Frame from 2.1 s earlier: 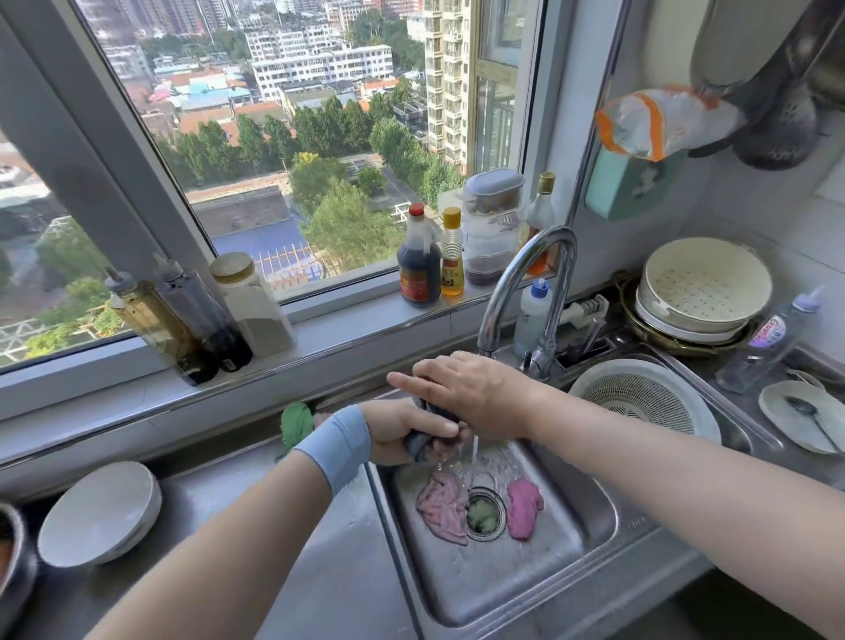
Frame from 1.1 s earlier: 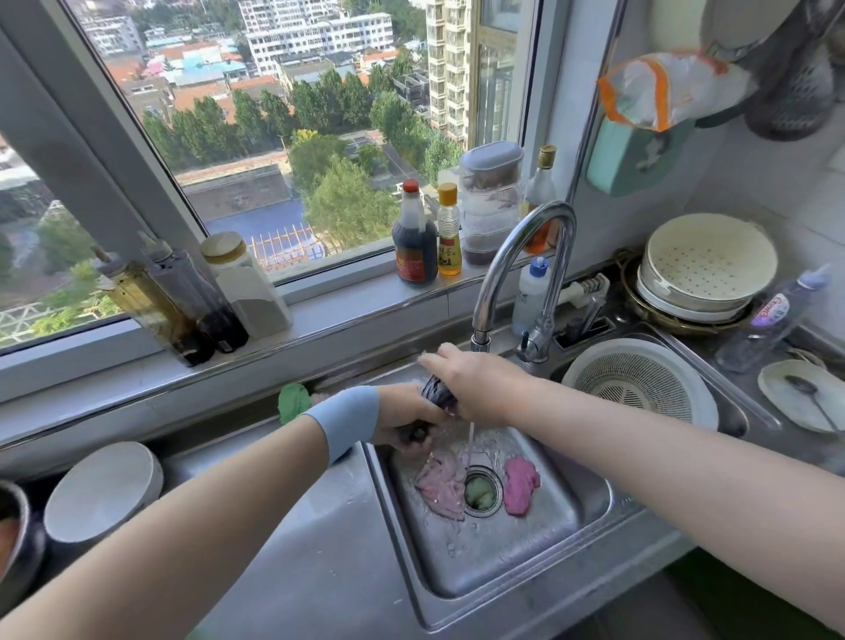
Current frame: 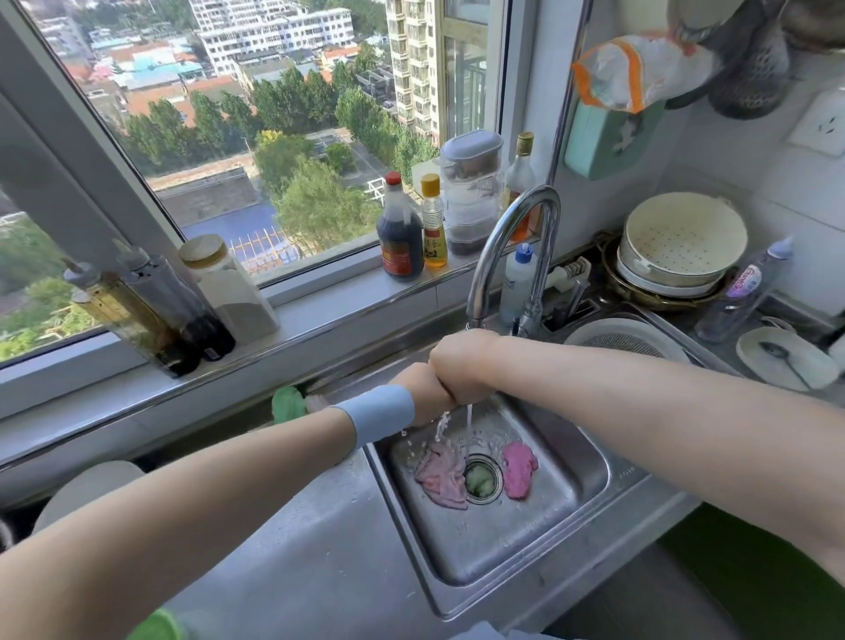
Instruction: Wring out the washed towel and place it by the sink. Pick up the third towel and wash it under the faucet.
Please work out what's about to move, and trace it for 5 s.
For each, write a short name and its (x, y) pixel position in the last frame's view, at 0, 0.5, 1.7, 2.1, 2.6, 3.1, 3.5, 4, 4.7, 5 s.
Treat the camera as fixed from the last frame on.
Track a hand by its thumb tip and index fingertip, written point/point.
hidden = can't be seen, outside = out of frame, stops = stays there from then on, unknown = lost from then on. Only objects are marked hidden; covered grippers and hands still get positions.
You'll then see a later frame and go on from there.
dark gray towel: (422, 391) (431, 383) (386, 349) (368, 380) (367, 410) (314, 422) (314, 453) stops
bright pink towel: (519, 470) (519, 470) (519, 470) (519, 470) (519, 470) (519, 470) (519, 470) (514, 461) (487, 435) (466, 419)
left hand: (444, 398)/(442, 402) (443, 406)/(440, 360) (370, 354)/(368, 338) (331, 322)/(330, 324) (354, 403)/(351, 363) (296, 437)/(282, 392) (398, 417)/(398, 408) (488, 466)/(488, 468) (489, 447)/(475, 430) (452, 410)/(457, 427)
right hand: (458, 380)/(455, 383) (445, 403)/(448, 371) (378, 289)/(366, 311) (372, 342)/(383, 350) (363, 388)/(338, 346) (320, 390)/(313, 376) (442, 431)/(436, 436) (530, 462)/(513, 445) (488, 442)/(485, 421) (473, 406)/(472, 400)

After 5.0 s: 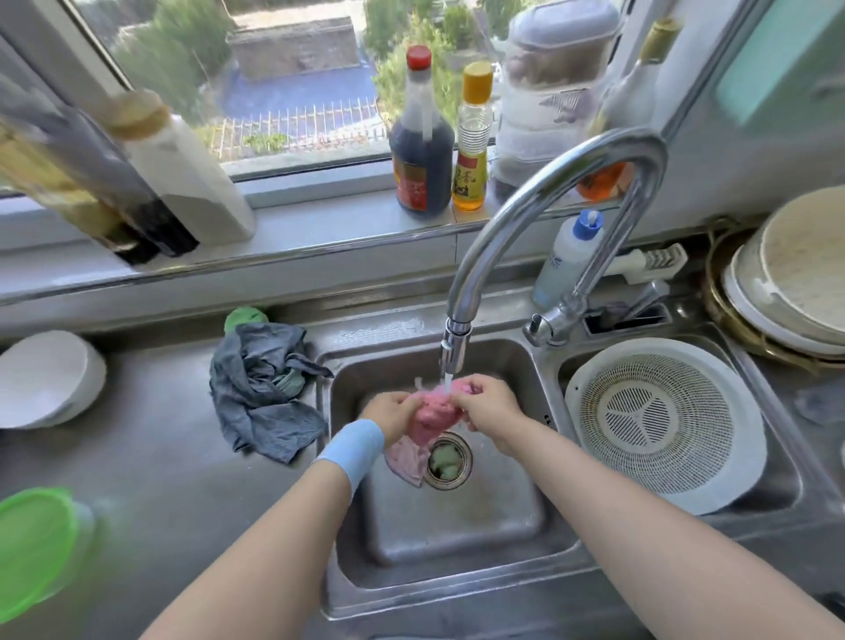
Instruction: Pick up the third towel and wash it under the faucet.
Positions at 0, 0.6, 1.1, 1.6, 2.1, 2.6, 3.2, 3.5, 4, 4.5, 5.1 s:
bright pink towel: (436, 410) (443, 396) (436, 401) (435, 409) (440, 415) (441, 399) (425, 405) (445, 416) (426, 396) (429, 398) (452, 411)
left hand: (422, 397)/(422, 416) (430, 387)/(436, 396) (437, 377)/(441, 384) (442, 390)/(451, 387) (422, 387)/(431, 397) (429, 373)/(439, 388) (407, 402)/(397, 387) (432, 391)/(438, 389) (420, 371)/(409, 374) (410, 387)/(398, 396) (421, 358)/(452, 381)
right hand: (448, 400)/(448, 393) (446, 385)/(442, 387) (439, 372)/(453, 379) (441, 370)/(446, 384) (455, 399)/(458, 416) (449, 375)/(431, 376) (429, 378)/(440, 410) (442, 370)/(462, 397) (446, 382)/(454, 393) (447, 362)/(442, 383) (427, 375)/(419, 389)

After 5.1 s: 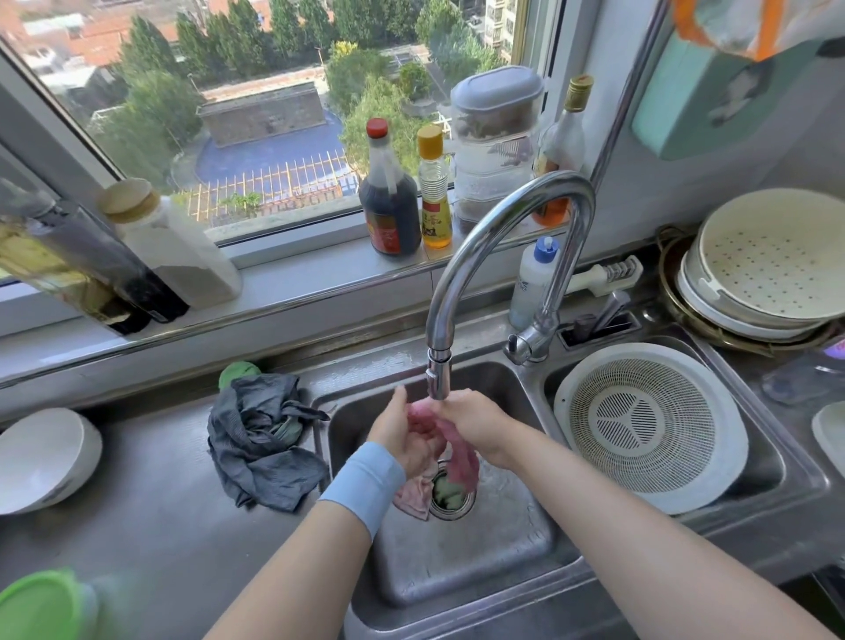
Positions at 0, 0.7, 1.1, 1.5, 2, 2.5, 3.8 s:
bright pink towel: (446, 435) (434, 419) (434, 431) (428, 428) (432, 421) (440, 428) (429, 422)
left hand: (412, 389)/(444, 408) (436, 418)/(435, 416) (407, 395)/(425, 414) (423, 406)/(426, 402) (420, 397)/(438, 403) (420, 382)/(435, 402) (402, 430)/(400, 435)
right hand: (419, 405)/(413, 418) (423, 420)/(436, 422) (446, 431)/(423, 432) (424, 419)/(429, 425) (433, 406)/(434, 408) (452, 445)/(436, 435) (442, 406)/(440, 417)

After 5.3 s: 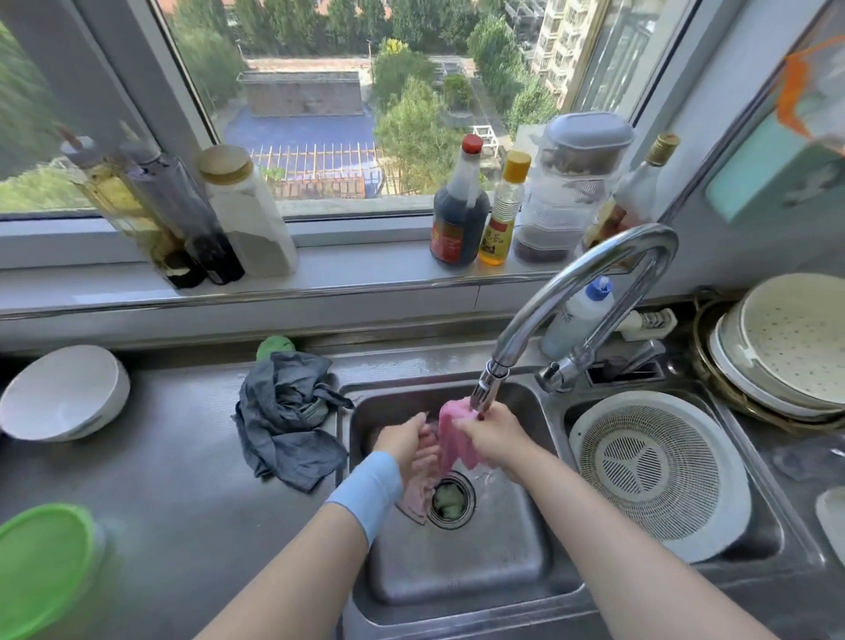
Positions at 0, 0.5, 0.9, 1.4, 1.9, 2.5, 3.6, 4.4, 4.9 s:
bright pink towel: (457, 433) (461, 417) (475, 432) (460, 441) (458, 433) (462, 427) (452, 433) (469, 444) (470, 433)
left hand: (428, 420)/(436, 436) (448, 406)/(468, 413) (457, 406)/(476, 425) (461, 418)/(461, 419) (457, 417)/(469, 420) (455, 408)/(471, 417) (450, 413)/(454, 419) (474, 401)/(483, 407) (477, 425)/(491, 421)
right hand: (455, 421)/(446, 428) (459, 422)/(463, 428) (480, 430)/(461, 430) (458, 446)/(461, 439) (454, 407)/(453, 426) (465, 420)/(453, 417) (447, 406)/(452, 420) (462, 407)/(453, 417) (476, 411)/(475, 432)

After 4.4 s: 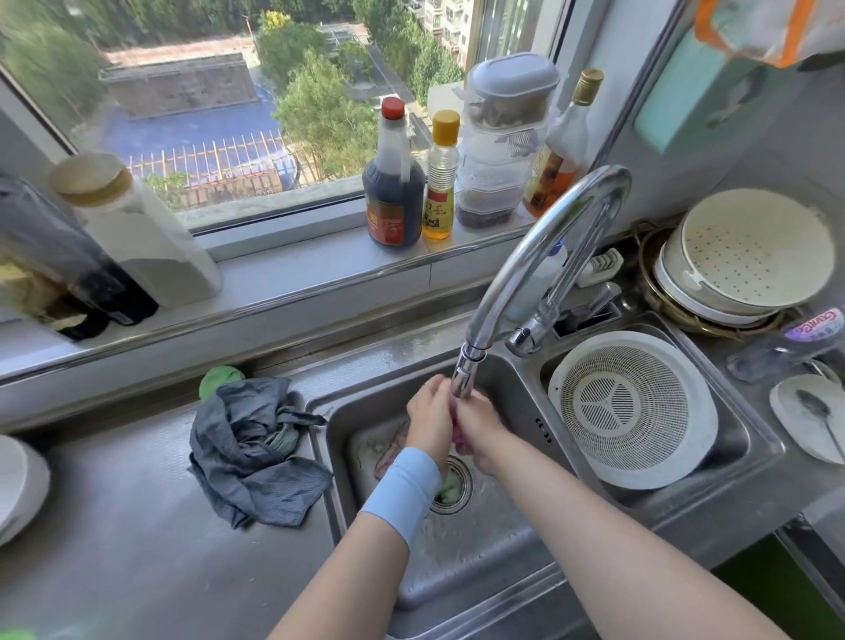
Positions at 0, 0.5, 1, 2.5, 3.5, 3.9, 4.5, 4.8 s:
bright pink towel: (458, 433) (456, 421) (451, 442) (412, 433) hidden hidden (388, 379) (346, 396)
left hand: (453, 387)/(463, 391) (462, 411)/(475, 403) (426, 435)/(446, 415) (458, 454)/(447, 451) (467, 478)/(458, 476) (467, 457)/(457, 417) (389, 440)/(383, 392) (310, 425)/(305, 403)
right hand: (443, 396)/(436, 409) (458, 396)/(461, 418) (465, 458)/(450, 426) (494, 471)/(465, 483) (465, 408)/(460, 399) (474, 419)/(468, 410) (388, 436)/(387, 404) (339, 432)/(376, 396)

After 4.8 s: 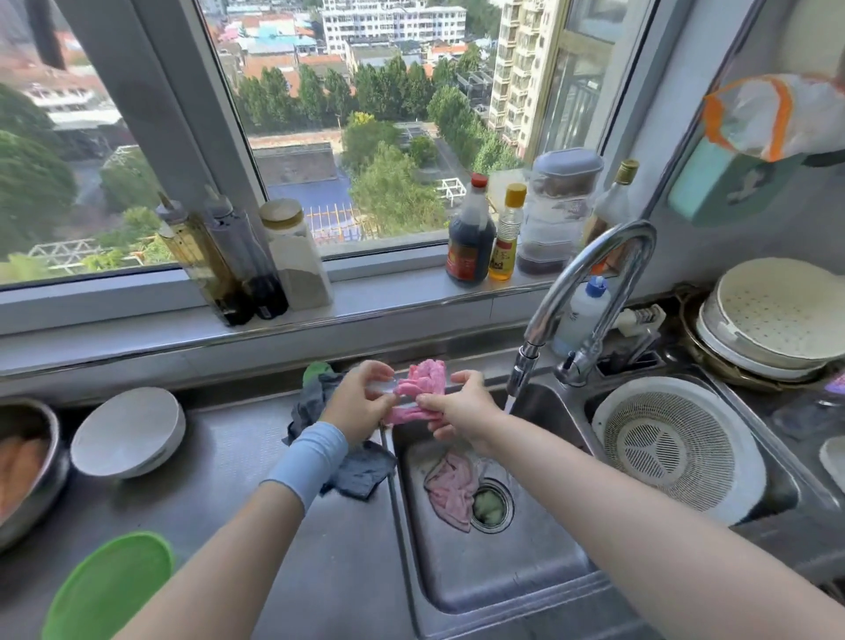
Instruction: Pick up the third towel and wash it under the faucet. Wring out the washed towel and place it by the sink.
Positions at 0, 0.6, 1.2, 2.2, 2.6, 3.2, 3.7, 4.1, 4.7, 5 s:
bright pink towel: (417, 391) (342, 363) stops
pale pink towel: (452, 488) (452, 488) (452, 488) (461, 480) (492, 461) (498, 438) (518, 441) (498, 433) (504, 446) (499, 445)
left hand: (397, 395)/(396, 377) (339, 398)/(342, 377) (439, 448)/(441, 444) (455, 473)/(464, 473) (479, 430)/(484, 434) (488, 391)/(492, 397) (506, 426)/(507, 427) (486, 422)/(492, 439) (506, 426)/(515, 429) (496, 448)/(489, 430)
right hand: (418, 402)/(447, 384) (356, 397)/(335, 381) (485, 495)/(474, 496) (462, 495)/(468, 475) (490, 443)/(488, 446) (505, 391)/(538, 408) (501, 407)/(505, 414) (496, 416)/(492, 420) (512, 438)/(517, 417) (496, 431)/(514, 413)

